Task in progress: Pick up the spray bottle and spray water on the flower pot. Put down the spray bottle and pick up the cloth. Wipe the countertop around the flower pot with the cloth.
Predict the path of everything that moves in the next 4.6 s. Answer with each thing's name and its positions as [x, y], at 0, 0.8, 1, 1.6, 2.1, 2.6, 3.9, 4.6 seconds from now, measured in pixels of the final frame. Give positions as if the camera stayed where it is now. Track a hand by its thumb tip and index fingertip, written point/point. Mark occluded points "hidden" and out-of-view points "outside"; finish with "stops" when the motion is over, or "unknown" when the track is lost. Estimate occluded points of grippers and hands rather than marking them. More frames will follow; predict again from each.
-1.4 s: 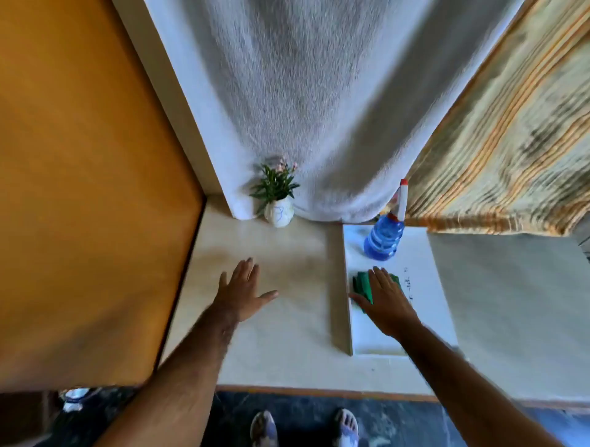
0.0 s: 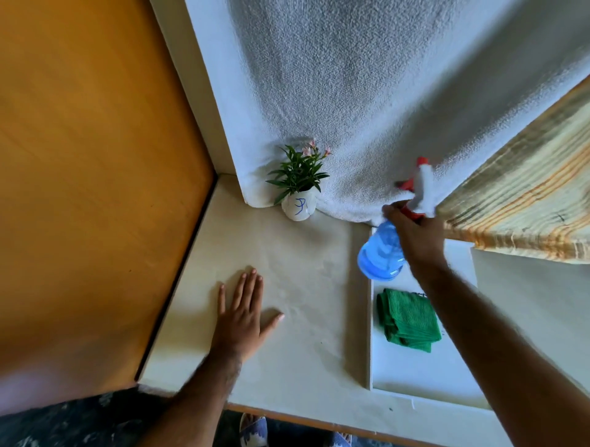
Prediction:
blue spray bottle: [395, 235] [326, 276] [326, 276] [417, 222] [421, 235] stops
folded green cloth: [408, 318] [408, 318] [408, 318] [408, 318] [408, 318] [408, 318] [297, 220] [283, 222]
right hand: [387, 209]/[394, 201] [303, 233]/[311, 242] [306, 234]/[312, 243] [420, 192]/[426, 182] [417, 205]/[425, 213] [406, 247]/[441, 234] [312, 230]/[301, 213] [295, 228]/[280, 219]

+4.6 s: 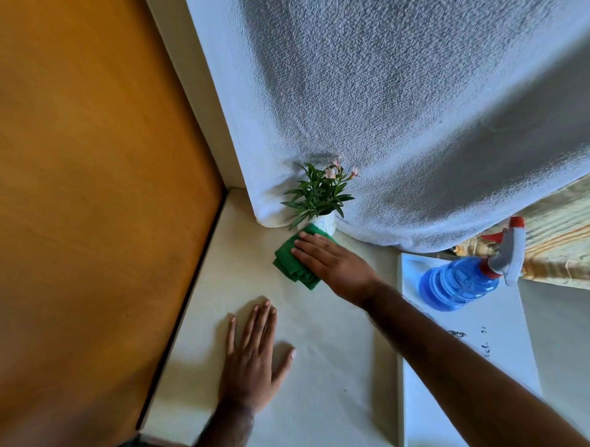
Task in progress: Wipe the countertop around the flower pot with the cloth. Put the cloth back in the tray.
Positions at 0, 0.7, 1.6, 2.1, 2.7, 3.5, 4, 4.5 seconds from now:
folded green cloth: [302, 256] [298, 257] [317, 248] [310, 246] [315, 246] [313, 262] [347, 293] [460, 371]
right hand: [315, 259]/[297, 247] [315, 258]/[295, 249] [333, 250]/[316, 236] [332, 246]/[311, 231] [338, 248]/[319, 231] [338, 266]/[314, 248] [372, 300]/[345, 273] [471, 400]/[460, 357]

